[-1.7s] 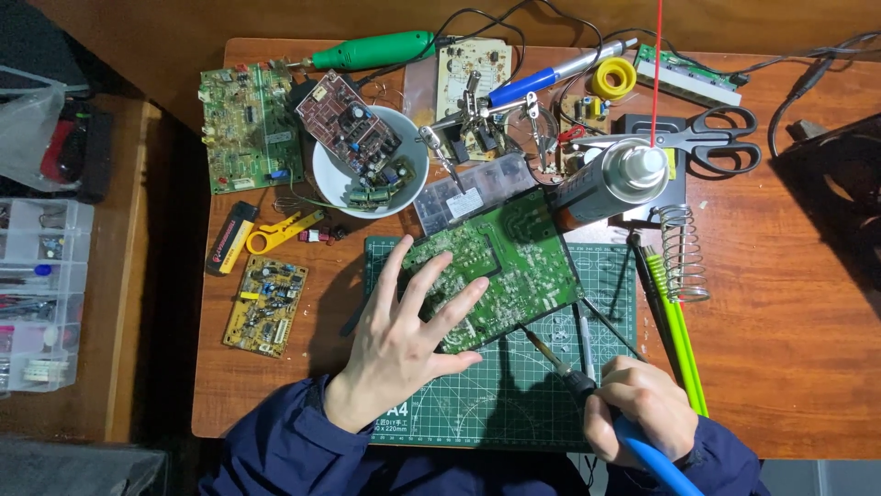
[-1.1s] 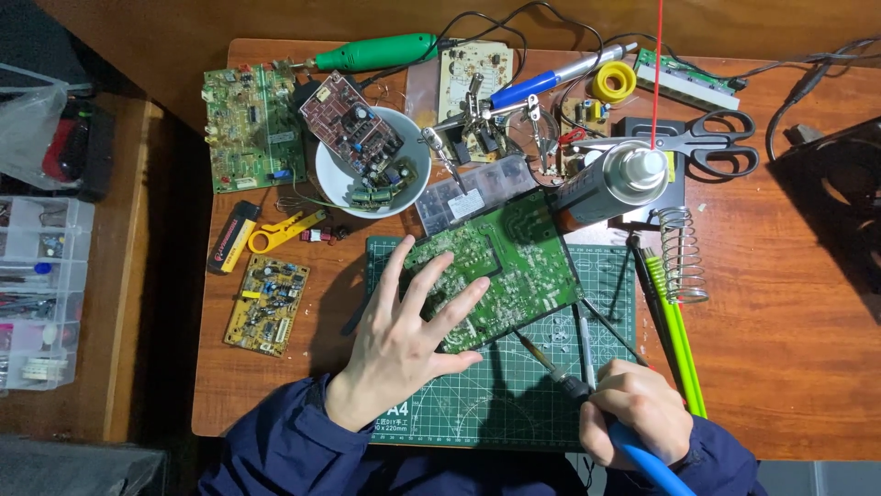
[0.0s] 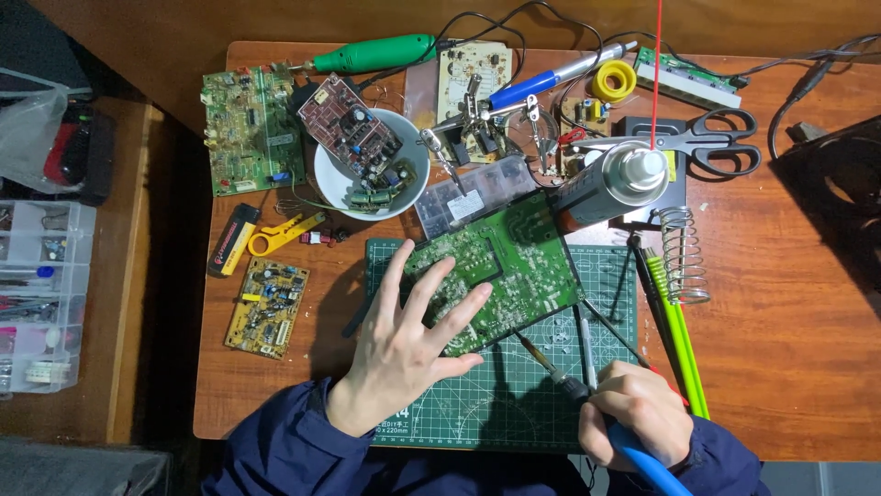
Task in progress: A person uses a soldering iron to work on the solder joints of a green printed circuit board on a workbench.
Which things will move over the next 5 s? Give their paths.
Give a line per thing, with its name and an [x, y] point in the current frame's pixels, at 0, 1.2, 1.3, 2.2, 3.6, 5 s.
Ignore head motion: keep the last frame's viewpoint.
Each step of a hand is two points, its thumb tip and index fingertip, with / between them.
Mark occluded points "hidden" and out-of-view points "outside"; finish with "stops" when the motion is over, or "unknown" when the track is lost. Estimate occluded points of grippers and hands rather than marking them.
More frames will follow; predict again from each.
blue-handled soldering iron: [608, 423] [609, 418] [609, 418] [617, 419] [634, 419] [675, 421]
right hand: [584, 401]/[590, 403] [578, 393]/[586, 392] [579, 395]/[587, 393] [590, 393]/[597, 396] [618, 395]/[619, 397] [645, 379]/[645, 382]

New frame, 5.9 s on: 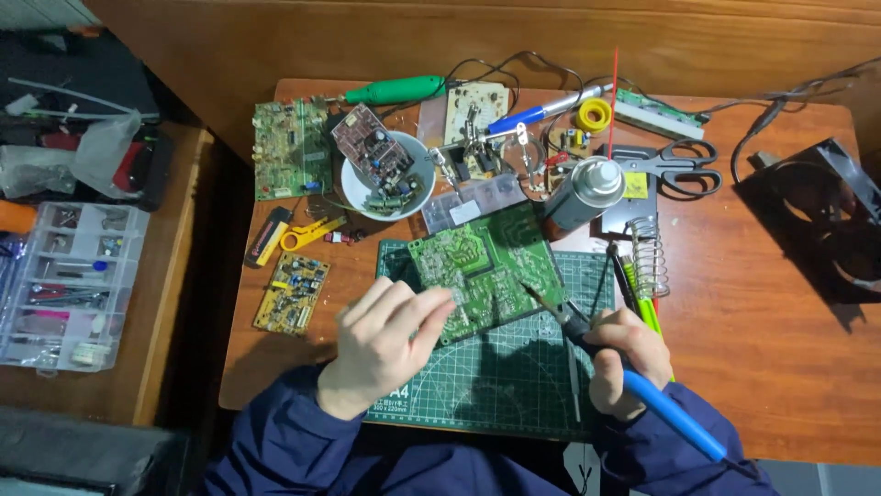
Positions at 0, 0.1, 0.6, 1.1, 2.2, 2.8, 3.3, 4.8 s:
blue-handled soldering iron: [622, 373] [621, 372] [626, 375] [613, 358] [586, 363] [589, 361] [583, 363] [572, 369]
left hand: [455, 304]/[447, 296] [463, 298]/[461, 290] [470, 288]/[475, 272] [467, 294]/[464, 266] [468, 294]/[455, 289] [468, 294]/[460, 279] [466, 294]/[458, 280] [478, 340]/[475, 261]
right hand: [606, 352]/[589, 337] [608, 350]/[589, 339] [605, 344]/[594, 345] [594, 331]/[594, 339] [565, 341]/[562, 344] [569, 338]/[565, 342] [559, 346]/[560, 342] [544, 351]/[548, 350]

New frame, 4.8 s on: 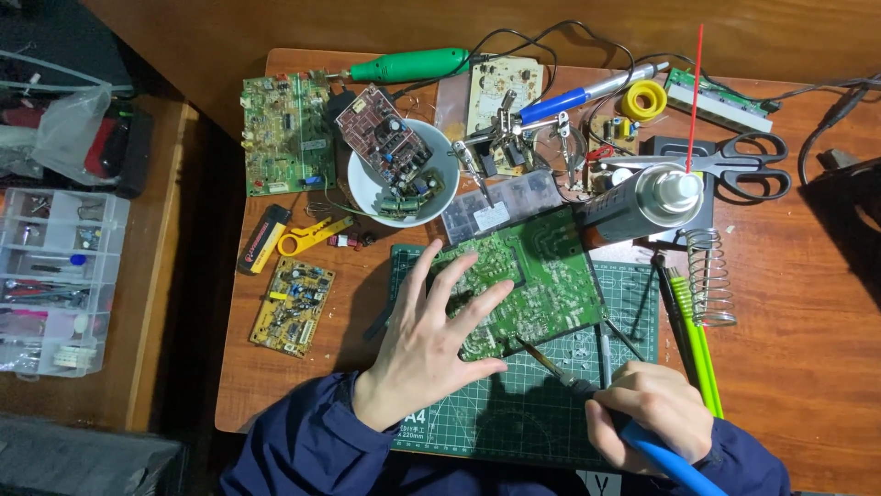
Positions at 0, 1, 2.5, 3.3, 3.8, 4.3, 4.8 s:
blue-handled soldering iron: [624, 424] [635, 472] [583, 464] [584, 465] [592, 471] [593, 467] [590, 474]
left hand: [503, 367]/[505, 284] [471, 401]/[469, 395] [476, 389]/[467, 367] stops
right hand: [588, 398]/[594, 398] [610, 440]/[616, 435] [556, 440]/[568, 435] [556, 439]/[569, 435] [567, 442]/[578, 438] [564, 438]/[574, 438] [565, 447]/[573, 443]

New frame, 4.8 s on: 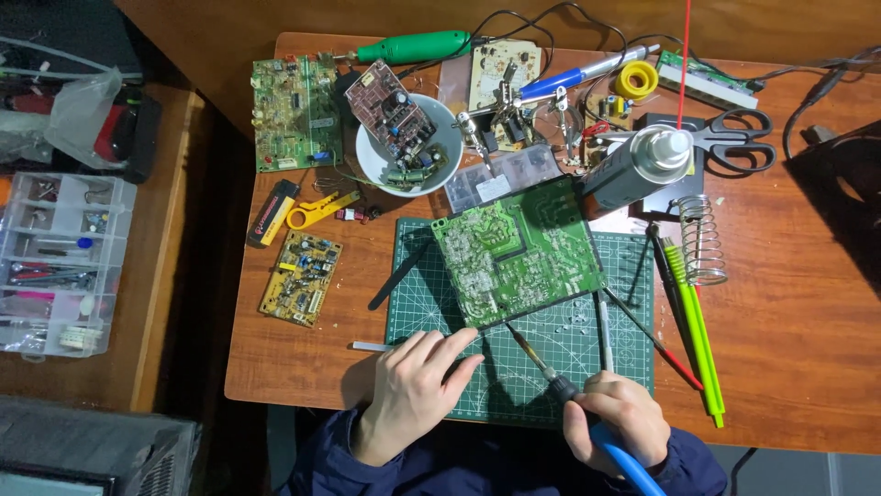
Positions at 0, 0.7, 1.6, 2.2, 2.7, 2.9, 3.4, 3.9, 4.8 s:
blue-handled soldering iron: [593, 424] [641, 421] [640, 402] stops
left hand: [480, 355]/[474, 334] [477, 345]/[466, 327] [485, 344]/[480, 311] stops
right hand: [569, 401]/[576, 397] [621, 390]/[627, 396] [616, 367]/[625, 372] [622, 371]/[631, 374] [616, 370]/[624, 373] stops

